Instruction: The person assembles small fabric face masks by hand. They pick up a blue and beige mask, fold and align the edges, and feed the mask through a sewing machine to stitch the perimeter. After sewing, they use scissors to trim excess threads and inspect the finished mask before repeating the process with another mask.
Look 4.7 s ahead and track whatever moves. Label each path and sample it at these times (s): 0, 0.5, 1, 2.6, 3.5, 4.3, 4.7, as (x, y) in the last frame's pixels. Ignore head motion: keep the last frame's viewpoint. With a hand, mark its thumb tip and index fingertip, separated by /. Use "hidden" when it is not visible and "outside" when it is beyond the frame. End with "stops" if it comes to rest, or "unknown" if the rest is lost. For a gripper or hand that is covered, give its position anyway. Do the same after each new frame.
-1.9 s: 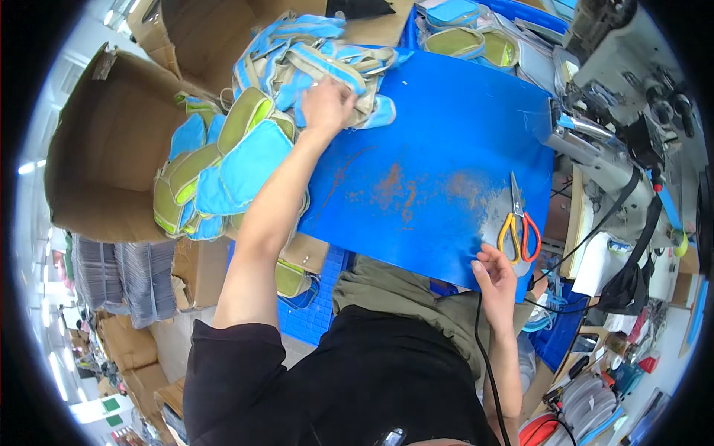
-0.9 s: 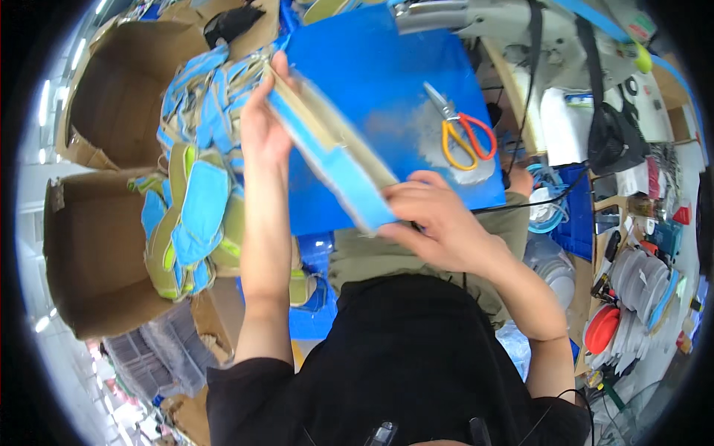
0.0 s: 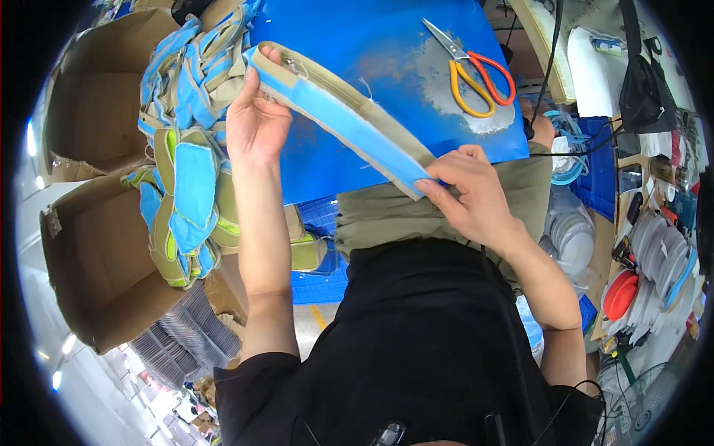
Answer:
blue and beige fabric loop: (340, 117) (356, 111) (371, 127) (382, 148) (385, 142) stops
left hand: (246, 74)/(260, 53) (348, 106)/(389, 96) (357, 105)/(377, 87) (395, 153)/(392, 124) (395, 150)/(396, 121) (403, 155)/(395, 130) (401, 153)/(395, 129)
right hand: (423, 188)/(429, 185) (397, 160)/(405, 157) (403, 154)/(401, 120) (427, 192)/(431, 177) (425, 183)/(427, 176) (427, 171)/(439, 172) (426, 173)/(426, 163)

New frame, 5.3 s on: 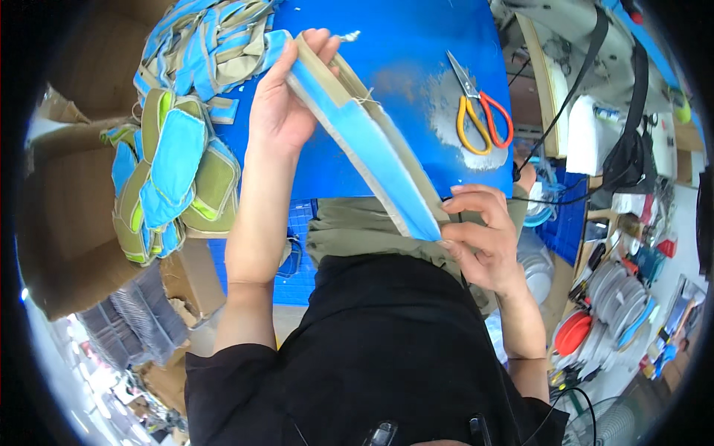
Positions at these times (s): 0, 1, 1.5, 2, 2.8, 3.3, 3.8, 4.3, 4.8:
blue and beige fabric loop: (370, 143) (355, 142) (370, 140) (366, 142) (363, 174) (325, 161) (386, 159) (415, 151) (413, 143)
blue fabric panel with green mesh side: (174, 165) (174, 165) (174, 165) (174, 165) (191, 65) (293, 53) (368, 61) (441, 90) (443, 107)
left hand: (286, 43)/(308, 33) (367, 149)/(379, 139) (388, 140)/(392, 131) (234, 158)/(218, 147) (149, 116)/(158, 86) (280, 109)/(318, 66) (381, 116)/(405, 107) (414, 123)/(397, 117) (405, 95)/(400, 88)
right hand: (445, 246)/(446, 236) (388, 178)/(392, 170) (405, 163)/(411, 162) (419, 165)/(419, 161) (394, 241)/(387, 234) (376, 113)/(382, 98) (426, 161)/(426, 151) (466, 164)/(475, 154) (458, 162)/(466, 155)

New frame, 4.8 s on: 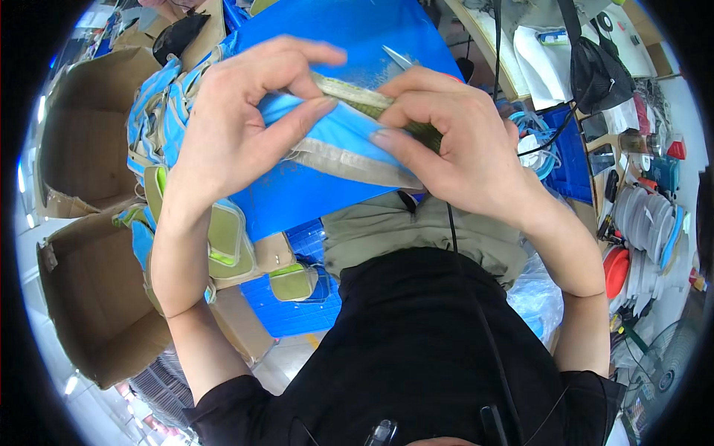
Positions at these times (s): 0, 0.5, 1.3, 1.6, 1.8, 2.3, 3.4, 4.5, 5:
blue and beige fabric loop: (340, 140) (345, 154) (346, 158) (340, 172) (339, 207) (310, 112) (313, 30) (314, 5) outside
blue fabric panel with green mesh side: (363, 100) (353, 115) (345, 121) (338, 126) (334, 135) (420, 149) (392, 65) (369, 35) (365, 32)
left hand: (318, 106)/(310, 102) (310, 127)/(297, 130) (303, 138)/(289, 145) (291, 141)/(265, 155) (283, 140)/(240, 152) (290, 36)/(264, 23) outside outside outside
right hand: (388, 140)/(395, 132) (392, 140)/(412, 138) (387, 141)/(421, 145) (386, 157)/(395, 139) (379, 189)/(361, 168) (343, 77)/(326, 78) outside outside outside

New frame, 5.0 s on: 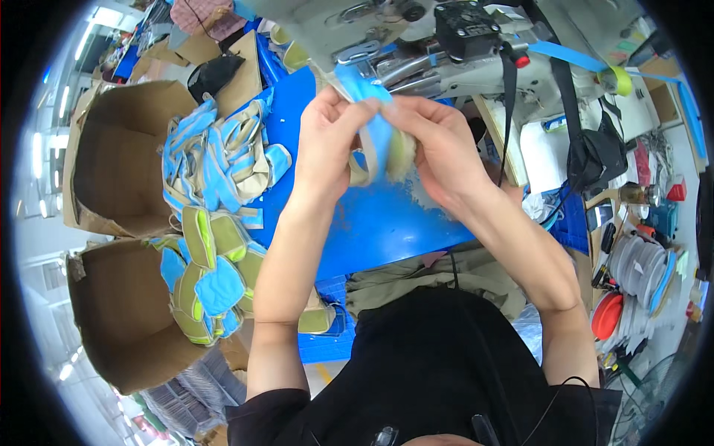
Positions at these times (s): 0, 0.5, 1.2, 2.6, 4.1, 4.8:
blue and beige fabric loop: (368, 120) (364, 137) (382, 149) (367, 128) (377, 141) (369, 132)
blue fabric panel with green mesh side: (402, 154) (389, 118) (424, 218) hidden hidden (396, 120)
left hand: (374, 100)/(369, 89) (367, 129)/(376, 129) (321, 82)/(311, 78) (379, 119)/(384, 105) (374, 122)/(387, 109) (346, 97)/(366, 96)
right hand: (393, 105)/(381, 108) (402, 152)/(396, 145) (417, 194)/(400, 216) (376, 115)/(382, 101) (391, 125)/(383, 105) (392, 135)/(387, 113)

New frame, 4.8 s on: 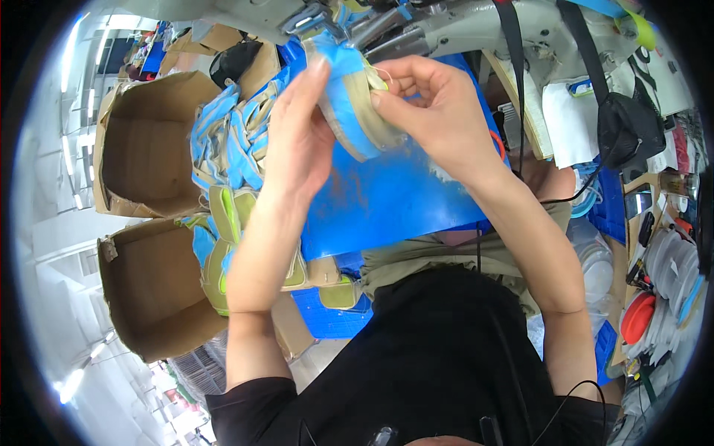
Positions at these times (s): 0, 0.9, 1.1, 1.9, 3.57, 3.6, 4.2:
blue and beige fabric loop: (350, 100) (340, 126) (346, 124) (320, 103) (353, 101) (354, 99) (355, 116)
blue fabric panel with green mesh side: (379, 85) (373, 88) (372, 88) (364, 84) (377, 77) (378, 71) (408, 155)
left hand: (317, 68)/(346, 65) (331, 67)/(371, 73) (337, 70)/(377, 75) (296, 56)/(325, 52) (364, 77)/(360, 64) (366, 76)/(360, 63) (370, 61)/(350, 45)
right hand: (375, 101)/(371, 79) (367, 107)/(366, 84) (369, 106)/(366, 85) (365, 89)/(367, 69) (370, 93)/(371, 72) (372, 94)/(372, 71) (375, 86)/(368, 66)

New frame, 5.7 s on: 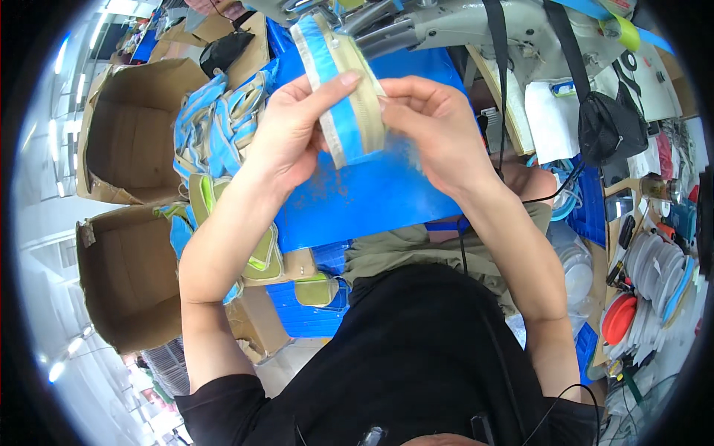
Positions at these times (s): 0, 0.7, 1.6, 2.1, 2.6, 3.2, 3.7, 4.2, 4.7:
blue and beige fabric loop: (340, 98) (333, 74) (330, 67) (319, 58) (329, 61) (330, 76) (330, 73) (339, 76) (341, 75)
blue fabric panel with green mesh side: hidden (367, 63) (362, 58) (350, 55) (355, 47) (358, 57) (368, 83) (378, 110) (378, 103)
left hand: (349, 75)/(357, 79) (339, 53)/(348, 53) (346, 47)/(349, 49) (325, 53)/(333, 48) (345, 59)/(345, 50) (332, 57)/(333, 44) (336, 56)/(338, 46) (342, 45)/(336, 34) (350, 46)/(340, 31)
right hand: (377, 104)/(368, 91) (362, 78)/(358, 64) (361, 74)/(362, 62) (351, 80)/(362, 60) (356, 80)/(364, 68) (354, 75)/(360, 56) (361, 82)/(359, 61) (362, 75)/(356, 59) (364, 76)/(359, 58)

